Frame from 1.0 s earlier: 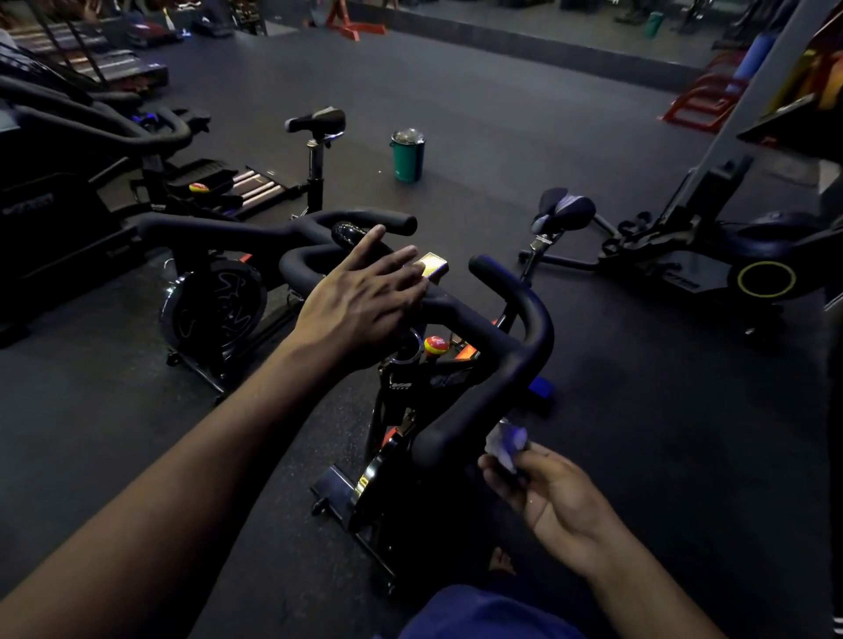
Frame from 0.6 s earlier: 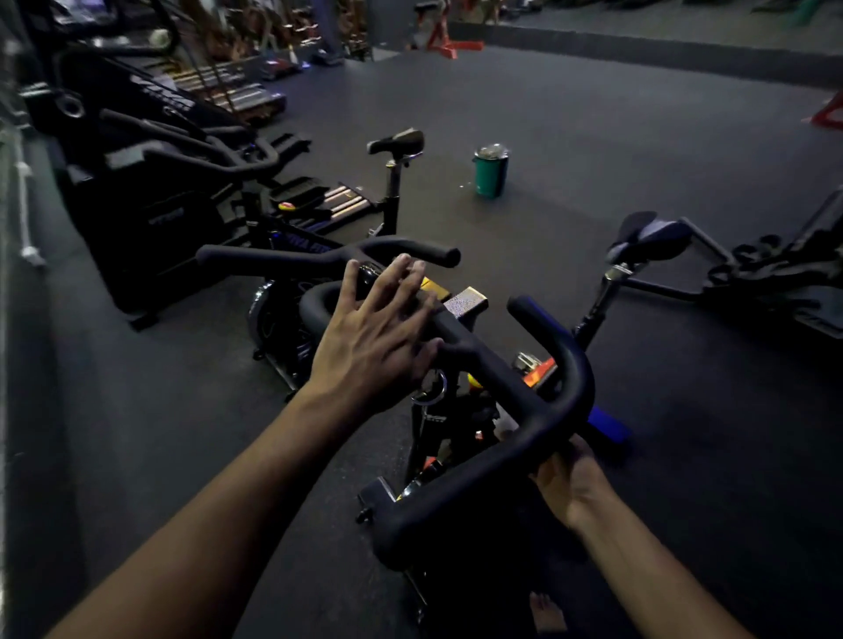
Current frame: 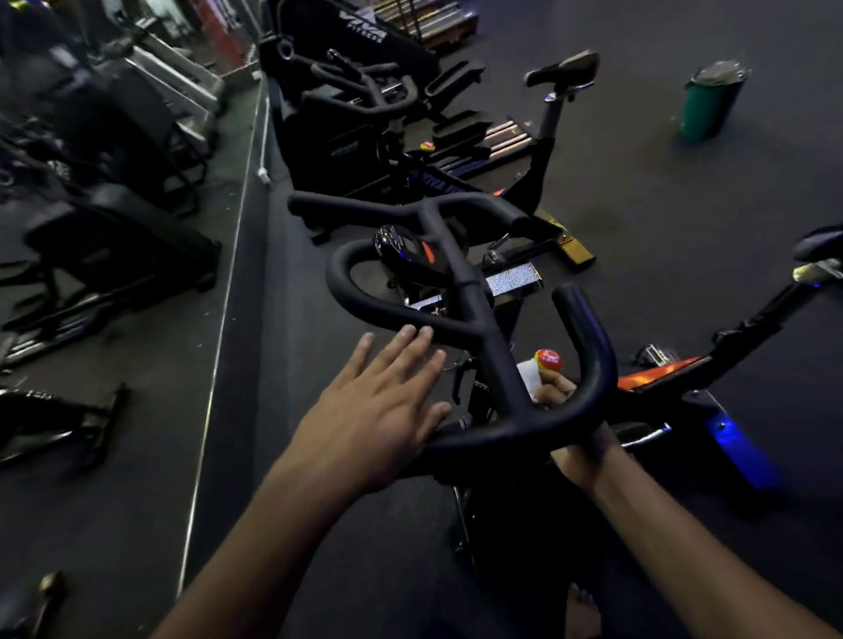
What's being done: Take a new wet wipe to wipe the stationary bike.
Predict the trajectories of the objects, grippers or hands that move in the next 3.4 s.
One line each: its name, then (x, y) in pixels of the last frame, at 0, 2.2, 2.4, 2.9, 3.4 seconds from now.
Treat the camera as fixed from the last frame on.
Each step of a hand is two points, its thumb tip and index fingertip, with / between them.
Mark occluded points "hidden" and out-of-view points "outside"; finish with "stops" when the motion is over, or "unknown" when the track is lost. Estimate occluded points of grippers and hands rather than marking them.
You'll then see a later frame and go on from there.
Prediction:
crumpled white wet wipe: (531, 377) hidden (452, 388) (495, 327) (549, 393)
left hand: (450, 406)/(446, 343) (452, 437)/(396, 411) stops
right hand: (544, 386)/(532, 378) (465, 353)/(465, 348) (474, 397)/(463, 401) (531, 355)/(542, 353) (585, 395)/(536, 411)

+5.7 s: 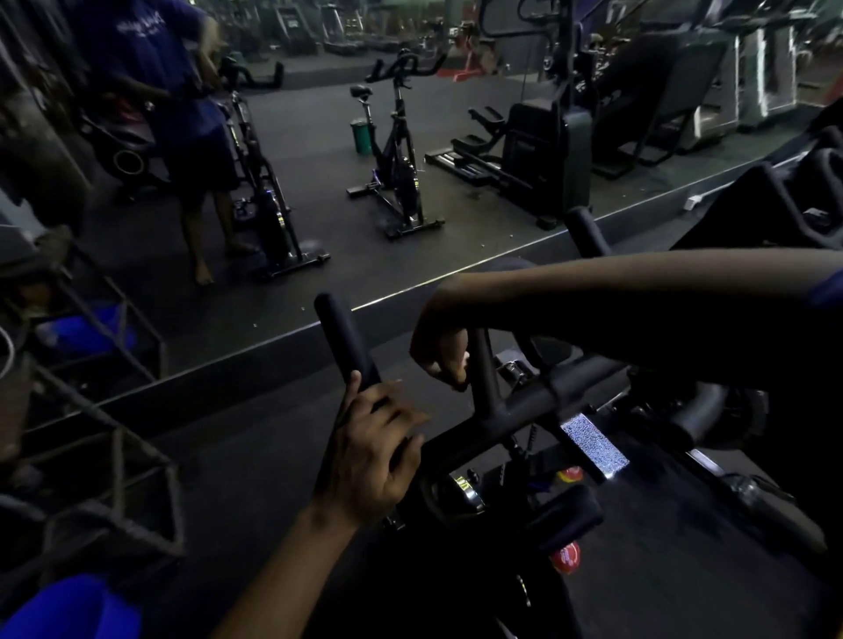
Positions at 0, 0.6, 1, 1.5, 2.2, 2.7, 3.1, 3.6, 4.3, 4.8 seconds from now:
crumpled white wet wipe: hidden hidden (470, 265) hidden hidden (677, 354) (711, 452) (688, 455) hidden hidden

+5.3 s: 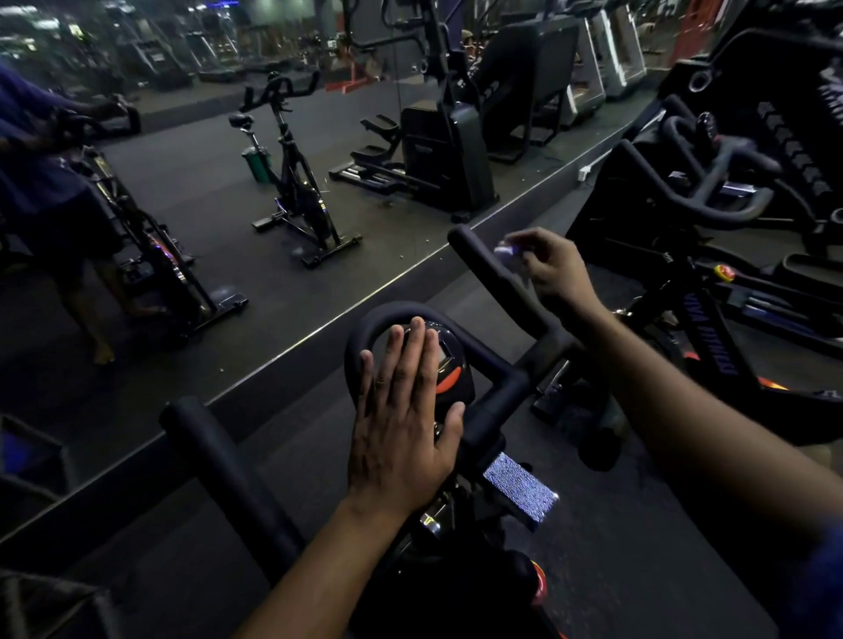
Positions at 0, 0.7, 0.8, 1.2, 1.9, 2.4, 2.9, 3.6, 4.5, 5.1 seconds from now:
crumpled white wet wipe: (506, 250) (535, 370) (524, 383) (481, 419) (439, 398) (422, 323) (415, 396) (466, 354) (499, 397) (522, 427)
left hand: (454, 400)/(424, 330) (451, 427)/(419, 352) (441, 446)/(412, 368) (422, 491)/(404, 409) (385, 531)/(379, 450) (383, 533)/(380, 450) (383, 533)/(382, 449) (379, 531)/(379, 445) (380, 565)/(383, 479) (449, 493)/(458, 417)
right hand: (528, 266)/(509, 254) (550, 376)/(540, 365) (537, 398)/(527, 387) (499, 421)/(489, 417) (437, 401)/(439, 396) (438, 338)/(421, 330) (424, 412)/(419, 401) (462, 357)/(458, 361) (376, 403)/(384, 409) (527, 444)/(519, 429)

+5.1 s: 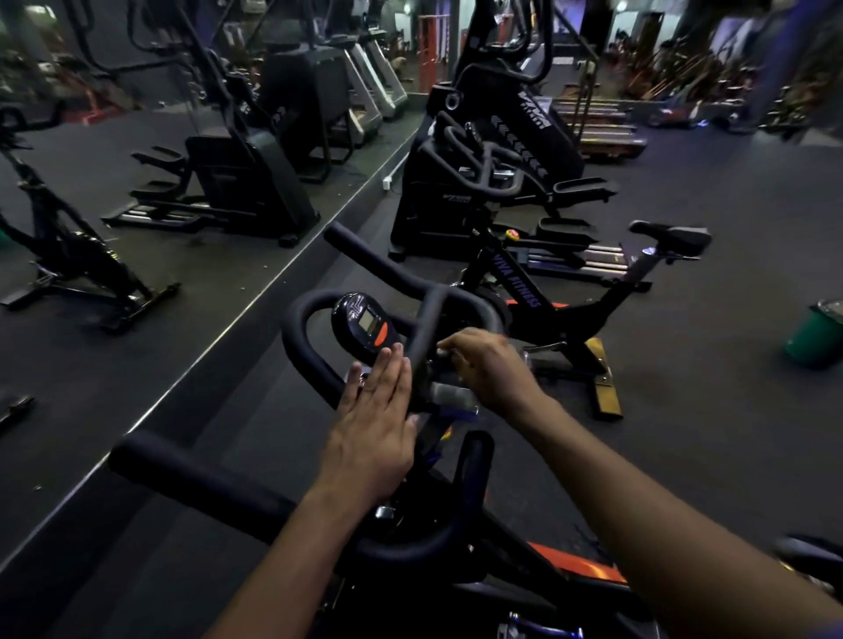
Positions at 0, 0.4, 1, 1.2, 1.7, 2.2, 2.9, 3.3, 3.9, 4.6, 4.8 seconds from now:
crumpled white wet wipe: (443, 350) (435, 388) (437, 387) (483, 397) (437, 381) (435, 393) (468, 404) (485, 410) (534, 430) outside outside
left hand: (412, 415)/(397, 360) (413, 417)/(397, 363) (413, 419)/(396, 363) (410, 417)/(394, 365) (409, 416)/(395, 362) (411, 415)/(397, 361) (408, 414)/(397, 358) (409, 415)/(398, 359) (420, 419)/(405, 362) outside outside
right hand: (451, 359)/(440, 353) (441, 388)/(444, 389) (445, 391)/(447, 394) (489, 399)/(484, 398) (449, 409)/(451, 404) (438, 407)/(435, 396) (441, 417)/(440, 415) (482, 411)/(476, 401) (550, 441)/(540, 423) outside outside

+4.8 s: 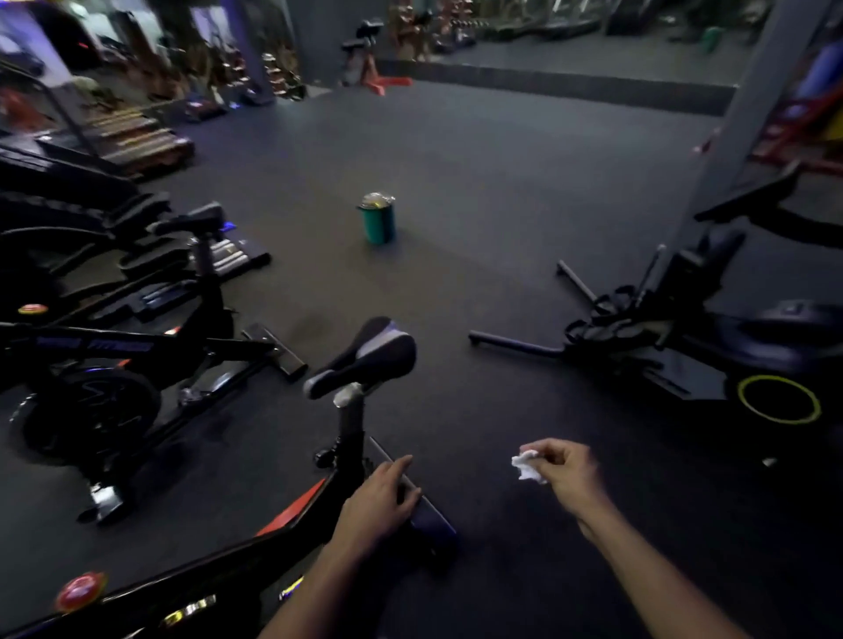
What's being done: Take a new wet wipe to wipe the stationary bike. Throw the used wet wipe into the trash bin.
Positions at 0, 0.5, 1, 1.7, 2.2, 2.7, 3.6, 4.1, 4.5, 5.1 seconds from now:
crumpled white wet wipe: (528, 466) (542, 461) (518, 363) (456, 255) (372, 201) (344, 169) (316, 135) (320, 116) (331, 112) (333, 123)
left hand: (419, 483)/(410, 447) (421, 483)/(414, 456) (449, 390)/(440, 381) (405, 280)/(398, 279) (340, 235)/(333, 237) (299, 188)/(294, 190) (280, 152)/(277, 157) (288, 124)/(289, 126) (307, 115)/(310, 118) (348, 115)/(356, 123)
right hand: (520, 466)/(523, 458) (530, 458)/(527, 451) (511, 363)/(509, 361) (453, 258)/(451, 257) (372, 203)/(370, 203) (340, 169)/(341, 169) (314, 137)/(313, 135) (320, 117)/(318, 116) (331, 112)/(330, 111) (334, 124)/(333, 122)

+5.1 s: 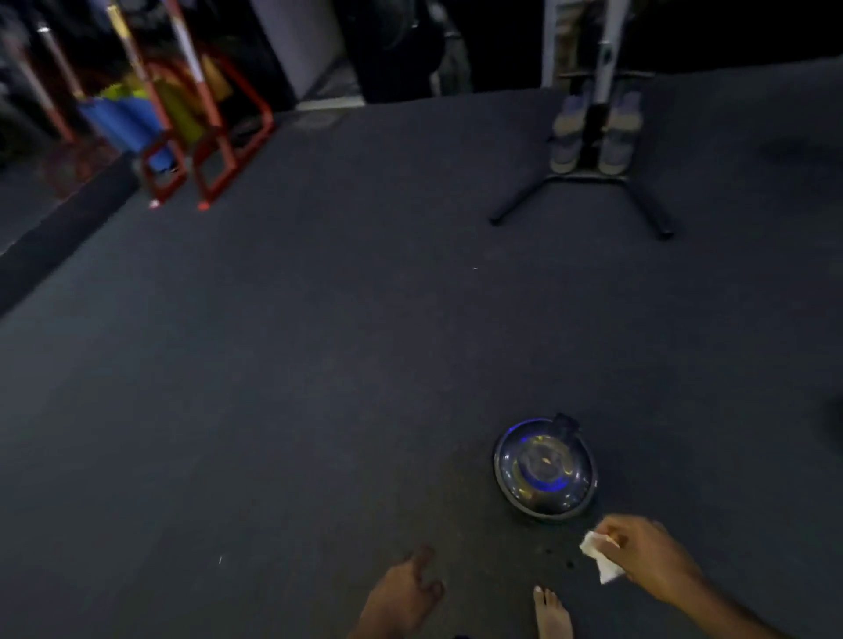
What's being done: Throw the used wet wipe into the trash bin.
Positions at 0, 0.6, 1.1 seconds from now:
crumpled white wet wipe: (602, 553) (557, 557) (551, 545)
left hand: (448, 580)/(441, 549) (478, 530)/(472, 518) (509, 485)/(507, 486)
right hand: (595, 547)/(596, 557) (547, 544)/(544, 546) (550, 543)/(545, 538)

